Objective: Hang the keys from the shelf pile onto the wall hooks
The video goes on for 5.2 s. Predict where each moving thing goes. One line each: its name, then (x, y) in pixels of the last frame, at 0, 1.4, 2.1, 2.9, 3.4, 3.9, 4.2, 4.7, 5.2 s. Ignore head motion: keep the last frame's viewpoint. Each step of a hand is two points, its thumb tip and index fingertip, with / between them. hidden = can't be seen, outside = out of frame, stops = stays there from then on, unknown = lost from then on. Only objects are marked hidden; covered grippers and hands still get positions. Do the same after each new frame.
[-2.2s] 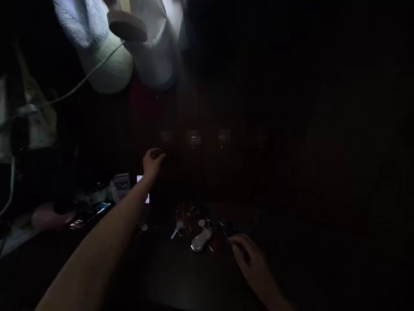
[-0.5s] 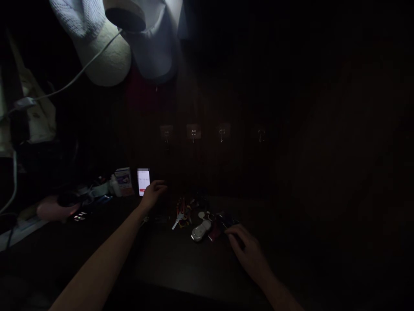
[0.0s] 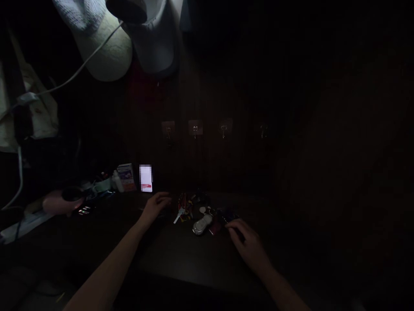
small dark key set: (170, 204) hidden (164, 212) (197, 203) (199, 210) (201, 207) (204, 207) stops
left hand: (170, 200)/(169, 196) (169, 215)/(172, 214) (162, 207)/(163, 210) (193, 205)/(196, 198) (197, 208)/(193, 205) (197, 206)/(196, 200) (200, 209)/(196, 197) (198, 206)/(197, 199) (197, 205)/(197, 200)
right hand: (231, 228)/(226, 229) (230, 231)/(226, 231) (229, 230)/(224, 231) (208, 208)/(206, 205) (202, 215)/(202, 210) (207, 208)/(205, 207) (212, 203)/(210, 204) stops

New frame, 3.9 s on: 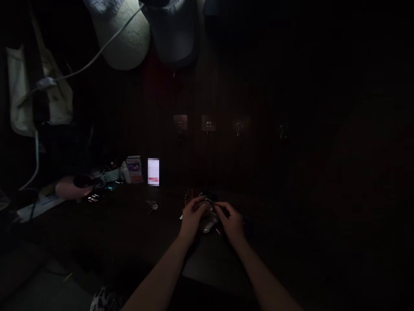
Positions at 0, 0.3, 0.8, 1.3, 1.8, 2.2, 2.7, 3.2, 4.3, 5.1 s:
small dark key set: (210, 206) (213, 206) (213, 206) (214, 205) (210, 205) (208, 208) (212, 209) (214, 210) (210, 206) (177, 154)
left hand: (207, 204)/(205, 198) (209, 208)/(204, 195) (208, 204)/(206, 197) (207, 203)/(206, 198) (207, 205)/(208, 200) (206, 205)/(206, 198) (211, 210)/(212, 207) (214, 211)/(215, 207) (206, 203)/(208, 201) (177, 151)/(175, 148)
right hand: (216, 207)/(214, 205) (222, 203)/(219, 203) (224, 203)/(220, 202) (224, 203)/(221, 202) (217, 208)/(213, 205) (212, 213)/(209, 208) (216, 209)/(215, 208) (216, 210)/(216, 211) (225, 206)/(221, 202) (222, 206)/(218, 205)

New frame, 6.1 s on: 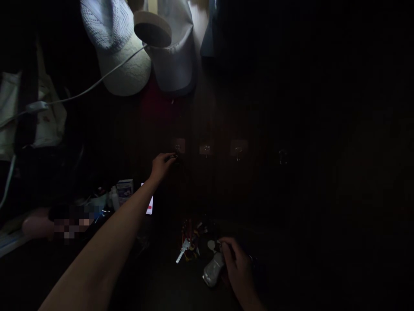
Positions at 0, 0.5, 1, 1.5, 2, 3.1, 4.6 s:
small silver key set: (144, 246) (144, 246) (144, 246) (144, 246) (144, 246) (159, 250) (215, 255)
left hand: (174, 159)/(176, 154) (175, 162)/(175, 157) (175, 175)/(173, 170) (182, 207)/(181, 201) (180, 234)/(185, 231) (154, 250)/(163, 244) (211, 253)/(214, 247)
right hand: (224, 244)/(218, 244) (224, 244)/(219, 243) (223, 243)/(219, 243) (224, 244)/(218, 243) (224, 244)/(218, 243) (224, 245)/(219, 244) (218, 250)/(212, 249)

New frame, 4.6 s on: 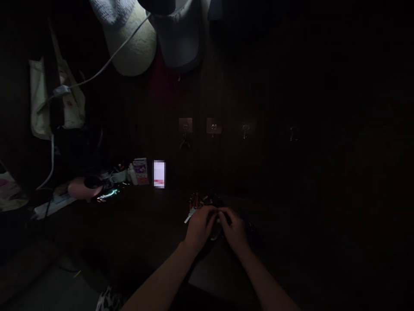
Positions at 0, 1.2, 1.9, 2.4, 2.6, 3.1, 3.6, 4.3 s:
left hand: (214, 215)/(217, 211) (217, 222)/(219, 211) (215, 221)/(216, 210) (219, 223)/(218, 215) (218, 222)/(219, 213) (213, 215)/(219, 214) (214, 212)/(213, 222) (217, 215)/(218, 216)

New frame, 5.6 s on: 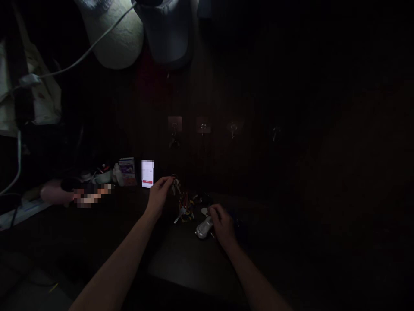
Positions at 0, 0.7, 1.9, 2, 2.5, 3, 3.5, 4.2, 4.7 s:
small silver key set: (176, 185) (171, 141) stops
key bunch with orange cord and strap: (186, 208) (186, 208) (186, 208) (186, 208) (186, 208) (190, 206) (189, 210) (193, 208) (178, 214)
left hand: (174, 179)/(175, 179) (169, 136)/(170, 136) (174, 150)/(173, 149) (176, 155)/(175, 153) (186, 189)/(186, 186) (187, 202)/(187, 200) (183, 200)/(184, 200) (191, 204)/(191, 195) (170, 195)/(170, 193)
right hand: (212, 209)/(208, 213) (210, 209)/(207, 214) (210, 210)/(207, 214) (209, 210)/(207, 214) (209, 209)/(207, 214) (210, 209)/(208, 214) (220, 206)/(216, 211) (259, 213)/(255, 216) (258, 213)/(255, 216)

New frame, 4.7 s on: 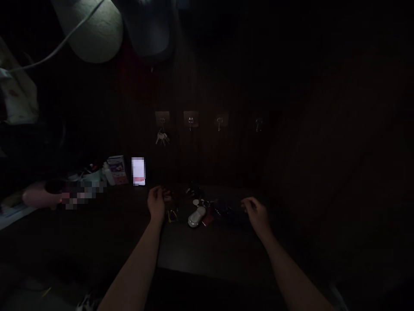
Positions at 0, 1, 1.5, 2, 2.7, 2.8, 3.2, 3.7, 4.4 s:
keychain with large silver fob: (197, 216) (197, 216) (198, 216) (222, 222) (220, 220) (219, 220) (219, 220) (216, 223) (216, 223)
keys with dark blue lanyard: (228, 211) (227, 212) (227, 211) (232, 211) (231, 209) (231, 209) (236, 211) (233, 210) (226, 207)
right hand: (244, 199)/(242, 203) (244, 199)/(242, 202) (243, 199)/(241, 203) (241, 200)/(238, 203) (244, 206)/(239, 205) (246, 207)/(241, 205) (255, 208)/(246, 204) (249, 207)/(246, 209) (237, 209)/(234, 208)

